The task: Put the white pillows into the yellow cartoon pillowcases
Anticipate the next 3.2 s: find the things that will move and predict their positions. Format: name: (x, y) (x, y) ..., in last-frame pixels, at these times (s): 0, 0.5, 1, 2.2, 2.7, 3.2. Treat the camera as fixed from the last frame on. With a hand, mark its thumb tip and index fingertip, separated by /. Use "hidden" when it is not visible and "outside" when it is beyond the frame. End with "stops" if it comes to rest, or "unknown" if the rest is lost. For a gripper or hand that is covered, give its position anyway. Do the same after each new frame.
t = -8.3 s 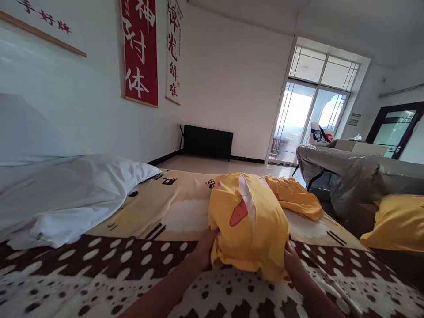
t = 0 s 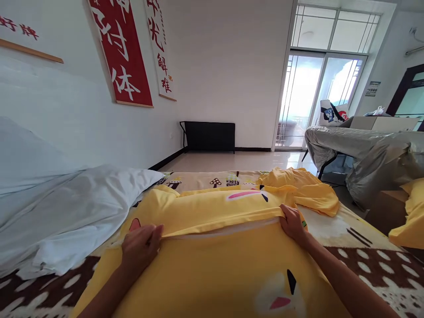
pillow in yellow cartoon pillowcase: (213, 249) (214, 236) (212, 227) (209, 243) (207, 255) (215, 259)
right hand: (283, 217)/(282, 219) (282, 226)/(286, 227) (296, 203)/(295, 208) (280, 210)/(272, 210) (288, 211)/(278, 205) (285, 214)/(276, 204)

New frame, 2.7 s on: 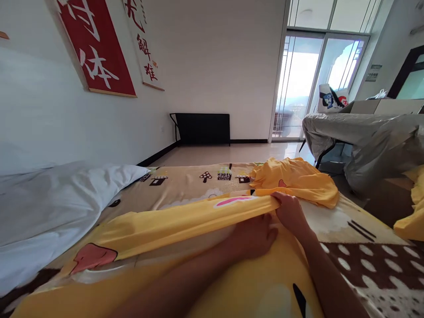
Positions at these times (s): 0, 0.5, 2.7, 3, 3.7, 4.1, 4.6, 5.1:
pillow in yellow cartoon pillowcase: (179, 265) (187, 272) (200, 254) (203, 252) (198, 253) (199, 257) stops
left hand: (276, 229)/(273, 217) (279, 219)/(281, 213) (277, 209)/(282, 200) unknown
right hand: (280, 207)/(270, 200) (277, 211)/(267, 199) (286, 201)/(276, 191) (287, 198)/(277, 189) (288, 200)/(279, 189) (287, 201)/(279, 190) (287, 202)/(279, 192) (286, 207)/(275, 199)

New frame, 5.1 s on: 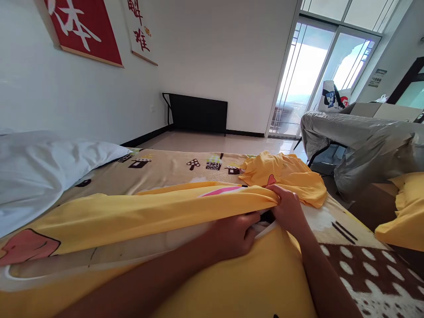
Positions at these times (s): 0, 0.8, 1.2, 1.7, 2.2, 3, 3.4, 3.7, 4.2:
left hand: (252, 229)/(258, 230) (250, 207)/(254, 203) unknown
right hand: (273, 206)/(262, 196) (272, 205)/(268, 203) (272, 206)/(267, 204) (278, 210)/(267, 208) (278, 208)/(268, 190) (283, 207)/(270, 188) (279, 205)/(269, 190) (272, 201)/(265, 192) (273, 204)/(265, 191)

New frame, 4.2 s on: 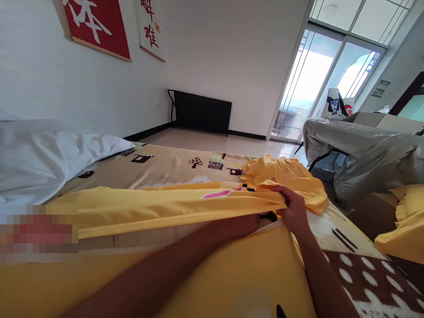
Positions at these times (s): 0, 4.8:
left hand: (266, 214)/(272, 208) (258, 245)/(263, 236)
right hand: (277, 207)/(269, 193) (276, 196)/(266, 197)

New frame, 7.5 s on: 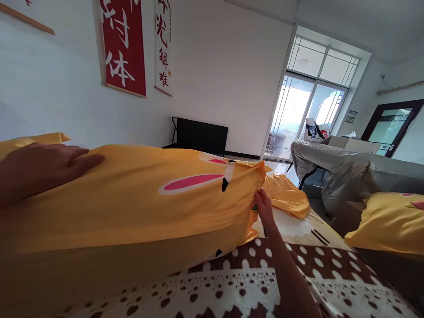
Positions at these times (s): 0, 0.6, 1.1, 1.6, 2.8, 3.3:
pillow in yellow cartoon pillowcase: (136, 219) (167, 205) (165, 209) (166, 207) (163, 214) (165, 212)
left hand: (109, 154)/(93, 165) (260, 176)/(252, 174) (267, 174)/(259, 174) (278, 183)/(268, 180) (267, 182)/(260, 186) (281, 183)/(281, 186)
right hand: (255, 191)/(254, 194) (257, 201)/(256, 205) (257, 207)/(262, 215) (262, 205)/(261, 202) (268, 200)/(268, 189) (260, 203)/(258, 209)

